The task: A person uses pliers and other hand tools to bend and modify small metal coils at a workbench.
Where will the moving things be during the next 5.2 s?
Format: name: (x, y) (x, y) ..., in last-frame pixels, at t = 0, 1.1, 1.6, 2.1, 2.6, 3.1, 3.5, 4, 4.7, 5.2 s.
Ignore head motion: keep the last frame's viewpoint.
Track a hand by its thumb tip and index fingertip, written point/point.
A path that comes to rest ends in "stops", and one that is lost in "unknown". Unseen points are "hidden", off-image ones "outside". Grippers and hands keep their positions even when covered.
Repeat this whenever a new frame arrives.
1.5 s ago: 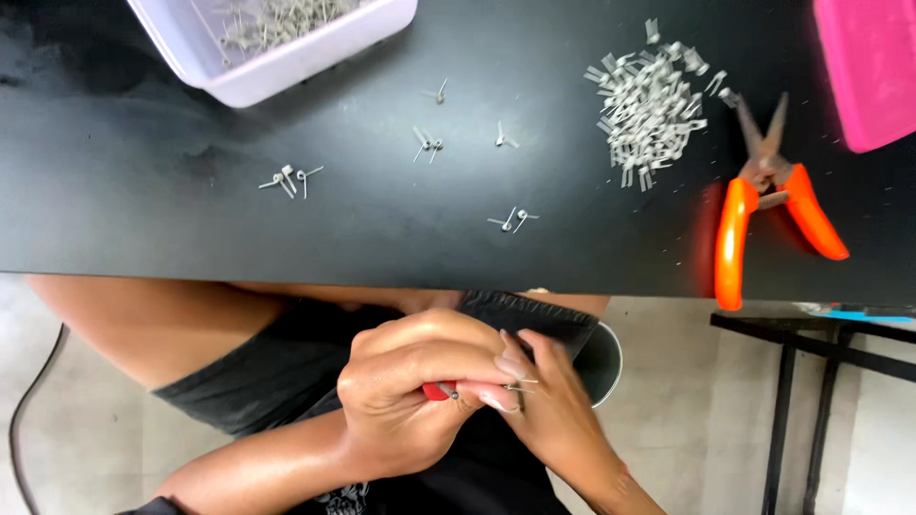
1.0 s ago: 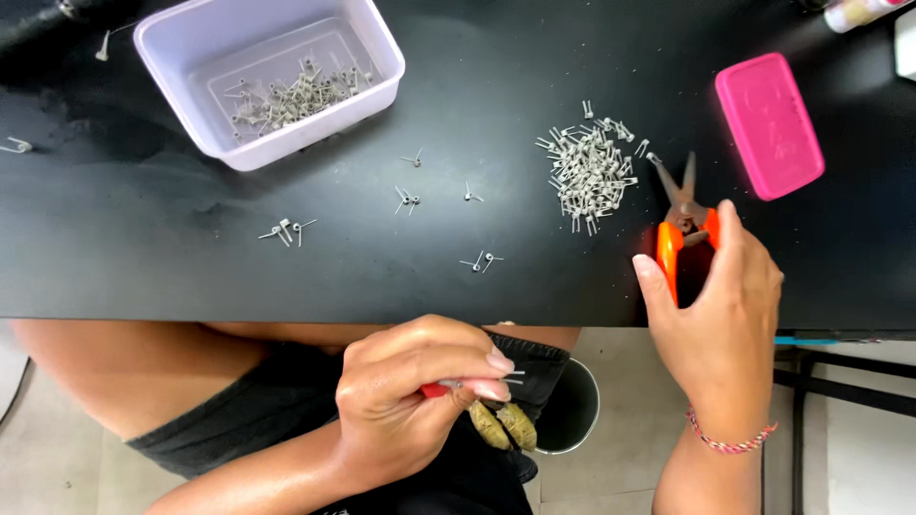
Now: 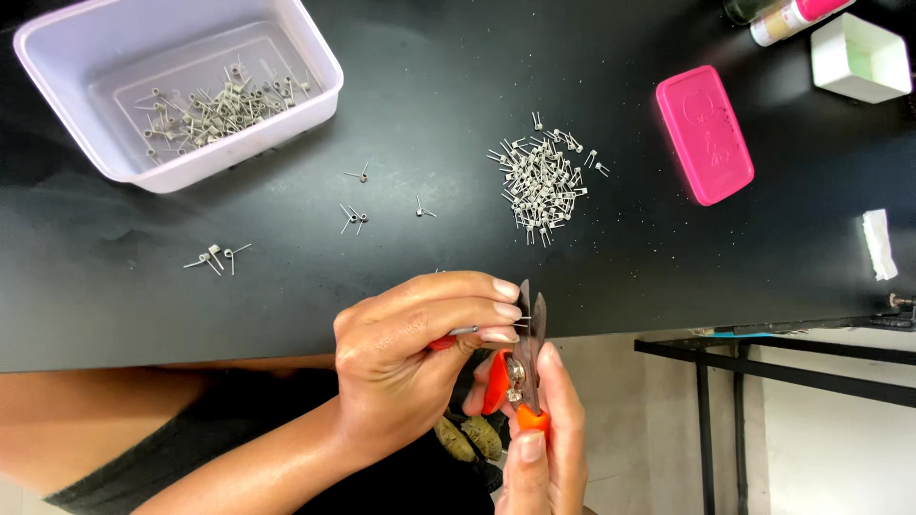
orange-handled snips: (524, 369) (519, 368) (515, 368) (552, 350) (641, 252) (650, 249) stops
small red and black screwdriver: (445, 340) (440, 339) (438, 338) (416, 332) (361, 325) (254, 435) (351, 428) (360, 419) (378, 422) (385, 429)
small metal coil: (517, 320) (508, 307) (509, 308) (493, 318) (383, 310) (373, 308) (373, 308) (373, 308) (492, 317) (557, 333)
left hand: (500, 307)/(506, 320) (461, 298)/(499, 310) (475, 296)/(494, 309) (483, 317)/(483, 319) (330, 315)/(347, 328) (279, 424)/(340, 422) (385, 435)/(394, 423) (390, 422)/(399, 414) (407, 435)/(412, 420) (417, 443)/(419, 427)
right hand: (529, 439)/(544, 353) (531, 435)/(540, 350) (527, 433)/(538, 351) (574, 392)/(577, 313) (616, 268)/(662, 222) (414, 334)/(401, 314) (418, 337)/(398, 315) (397, 317)/(393, 300) (503, 310)/(503, 301) (550, 313)/(558, 324)

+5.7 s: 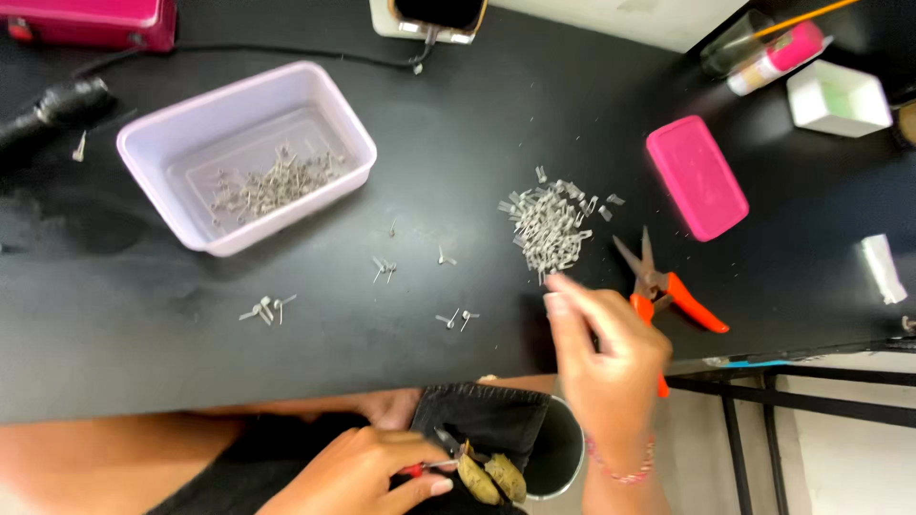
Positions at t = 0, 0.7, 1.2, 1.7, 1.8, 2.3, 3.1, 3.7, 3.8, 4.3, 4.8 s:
yellow-handled pliers: (482, 469) (482, 469) (482, 469) (482, 469) (482, 469) (471, 469) (514, 448) (489, 464) (502, 470) (512, 449) (512, 455)
small red and black screwdriver: (414, 469) (426, 471) (451, 463) (430, 476) (418, 472) (436, 414) (394, 425) stops
small metal coil: (467, 316) (466, 319) (504, 438) (502, 451) (492, 449) (470, 400) (463, 385) (460, 381) (452, 387) (465, 385) (466, 386)
left hand: (448, 485)/(452, 466) (456, 485)/(461, 471) (436, 463)/(452, 453) (459, 467)/(470, 459) (474, 460)/(458, 456) (451, 394)/(466, 413) (435, 401)/(443, 394) (426, 394)/(435, 392) (432, 399)/(442, 394) (432, 399)/(444, 391) (441, 399)/(442, 370)
right hand: (560, 296)/(550, 282) (474, 319)/(472, 320) (511, 441)/(504, 432) (500, 461)/(525, 446) (493, 461)/(513, 442) (463, 490)/(469, 437) (515, 464)/(537, 453) (506, 441)/(484, 430) (517, 464)/(513, 435) (506, 466)/(531, 448) (497, 465)/(523, 453)

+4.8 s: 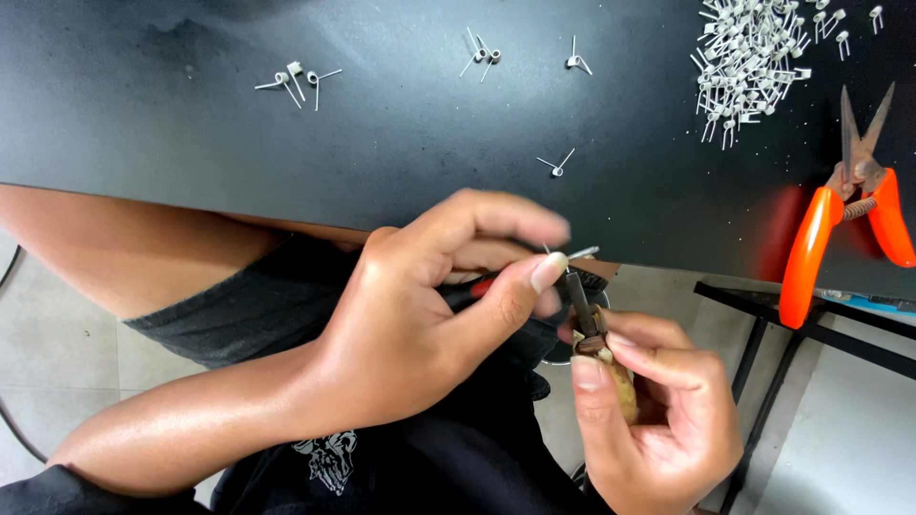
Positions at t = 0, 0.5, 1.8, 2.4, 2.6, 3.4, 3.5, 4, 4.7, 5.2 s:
yellow-handled pliers: (594, 351) (578, 355) (581, 345) (580, 342) (589, 352) (586, 394) (585, 395) (592, 403) (612, 410) (608, 391)
small red and black screwdriver: (482, 288) (455, 306) (503, 301) (501, 290) (497, 289) (501, 283) (497, 283) (491, 289) (505, 326) (498, 309)
small metal coil: (565, 260) (555, 285) (558, 276) (556, 269) (563, 270) (566, 272) (566, 273) (548, 277) (577, 313) (566, 293)
left hand: (550, 275)/(555, 234) (521, 293)/(531, 285) (528, 282)/(553, 281) (524, 278)/(550, 277) (524, 270)/(562, 267) (553, 287)/(551, 256) (551, 286)/(557, 253) (528, 271)/(540, 269) (563, 374)/(560, 304) (537, 301)/(554, 254)
right hand: (582, 363)/(618, 356) (617, 369)/(623, 341) (608, 363)/(626, 347) (590, 366)/(617, 360) (585, 373)/(630, 362) (588, 397)/(630, 396) (586, 392)/(631, 394) (583, 397)/(623, 399) (607, 397)/(649, 391) (601, 379)/(641, 374)

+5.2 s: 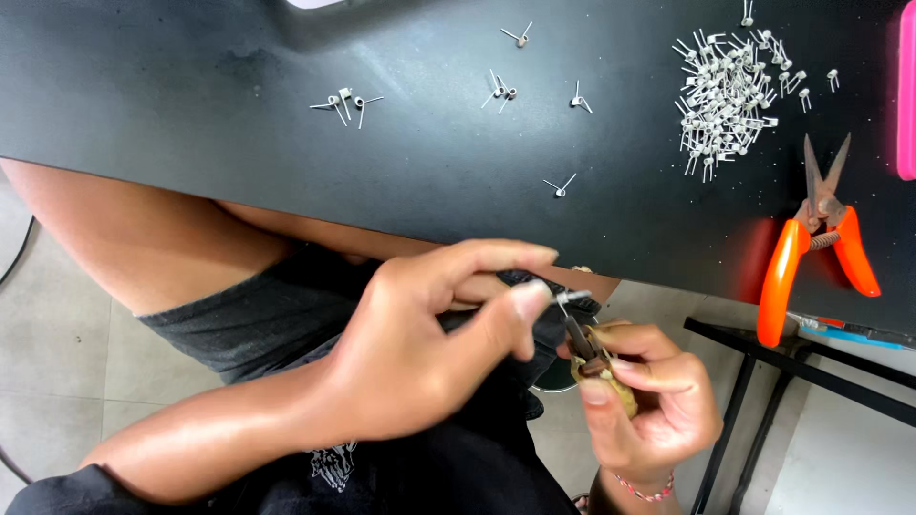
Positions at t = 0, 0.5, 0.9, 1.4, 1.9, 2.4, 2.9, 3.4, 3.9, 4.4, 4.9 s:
yellow-handled pliers: (595, 369) (594, 370) (597, 365) (593, 363) (595, 365) (594, 365) (597, 384) (601, 406) (610, 403) (532, 398) (522, 400)
small red and black screwdriver: (501, 306) (502, 301) (499, 306) (505, 296) (521, 292) (502, 295) (496, 296) (521, 317) (519, 386) (556, 381) (540, 366)
small metal coil: (561, 299) (560, 295) (570, 296) (564, 290) (576, 292) (568, 287) (575, 301) (579, 323) (576, 402) (490, 400) (486, 392)
left hand: (536, 298)/(551, 262) (553, 328)/(564, 270) (546, 311)/(544, 247) (534, 286)/(573, 281) (560, 315)/(575, 270) (547, 285)/(559, 237) (564, 293)/(563, 295) (532, 324)/(560, 319) (563, 412)/(566, 384) (553, 396)/(550, 382) (541, 360)/(528, 362)
right hand: (591, 381)/(627, 379) (587, 387)/(622, 383) (590, 381)/(630, 380) (587, 379)/(623, 381) (591, 383)/(629, 383) (585, 380)/(625, 386) (593, 397)/(633, 401) (609, 417)/(635, 413) (626, 415)/(628, 394) (550, 421)/(530, 359) (539, 419)/(504, 399)

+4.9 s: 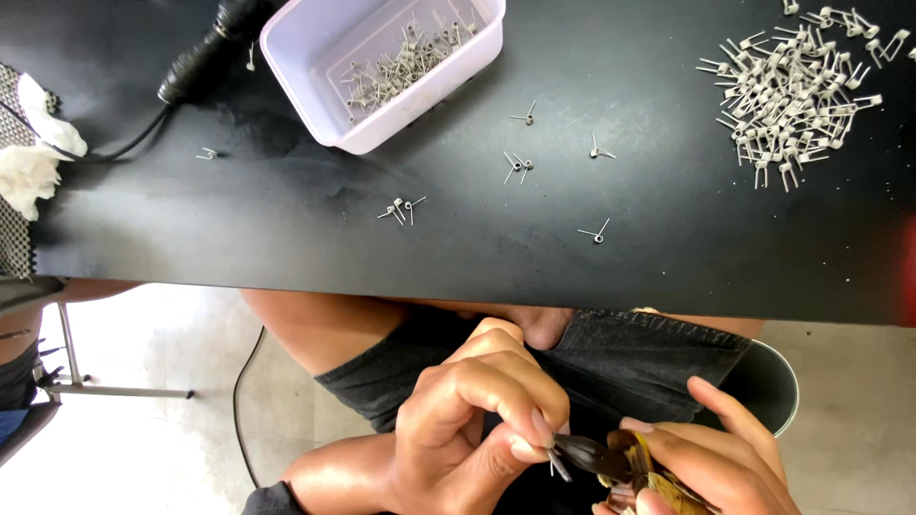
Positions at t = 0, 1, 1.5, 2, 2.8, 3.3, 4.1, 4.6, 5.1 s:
yellow-handled pliers: (627, 463) (646, 473) (676, 484) (663, 479) (622, 457) (615, 454) (610, 457) (696, 506) (640, 508)
small red and black screwdriver: (541, 435) (535, 435) (545, 431) (489, 428) (479, 370) (491, 367) (502, 381) (493, 443) (525, 429)
small metal coil: (552, 455) (553, 448) (593, 462) (544, 464) (589, 378) (596, 372) (601, 386) outside hidden
left hand: (535, 429)/(535, 430) (524, 419)/(536, 430) (550, 425)/(563, 433) (553, 450)/(532, 456) (524, 365)/(520, 383) (539, 361)/(539, 373) (553, 385)/(552, 384) outside/(563, 465) outside/(568, 466)
right hand: (638, 487)/(614, 461) (680, 491)/(649, 428) (692, 451)/(668, 397) (684, 496)/(695, 492) (636, 476)/(672, 463) (621, 471)/(669, 461) (632, 467)/(654, 451) outside/(669, 475) outside

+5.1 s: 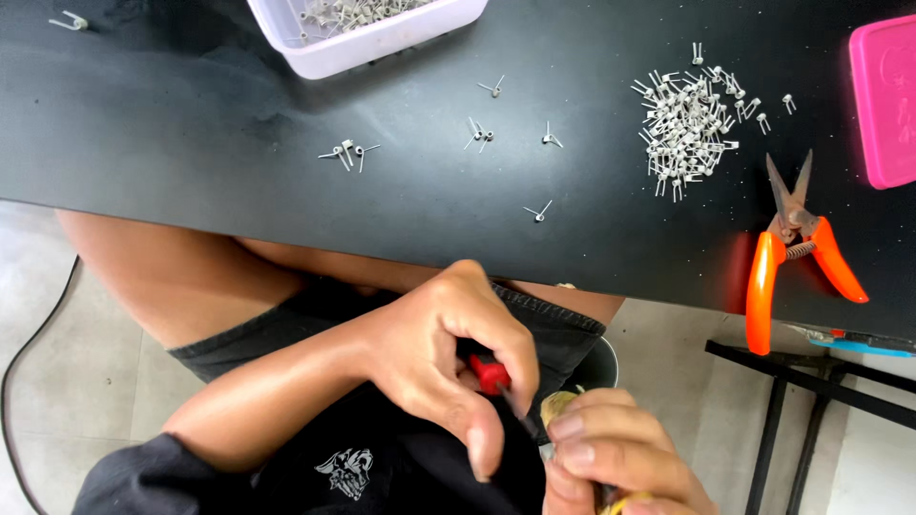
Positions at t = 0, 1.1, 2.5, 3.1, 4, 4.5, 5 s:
yellow-handled pliers: (578, 443) (618, 501) (532, 382) stops
small red and black screwdriver: (490, 375) (494, 383) (472, 374) (465, 251) hidden hidden (480, 342)
small metal coil: hidden (546, 458) (540, 411) (507, 231) (506, 239) (555, 264) (620, 299)
left hand: (483, 460)/(520, 411) (536, 432)/(557, 433) (542, 401)/(563, 402) (497, 217)/(506, 191) (464, 356)/(464, 343) (470, 330)/(465, 321) (508, 359)/(513, 349)
right hand: (576, 462)/(638, 500) (554, 464)/(599, 465) (822, 301)/(817, 296) (547, 282)/(538, 276) (537, 252)/(531, 240) (508, 231)/(503, 212) (634, 293)/(628, 296)

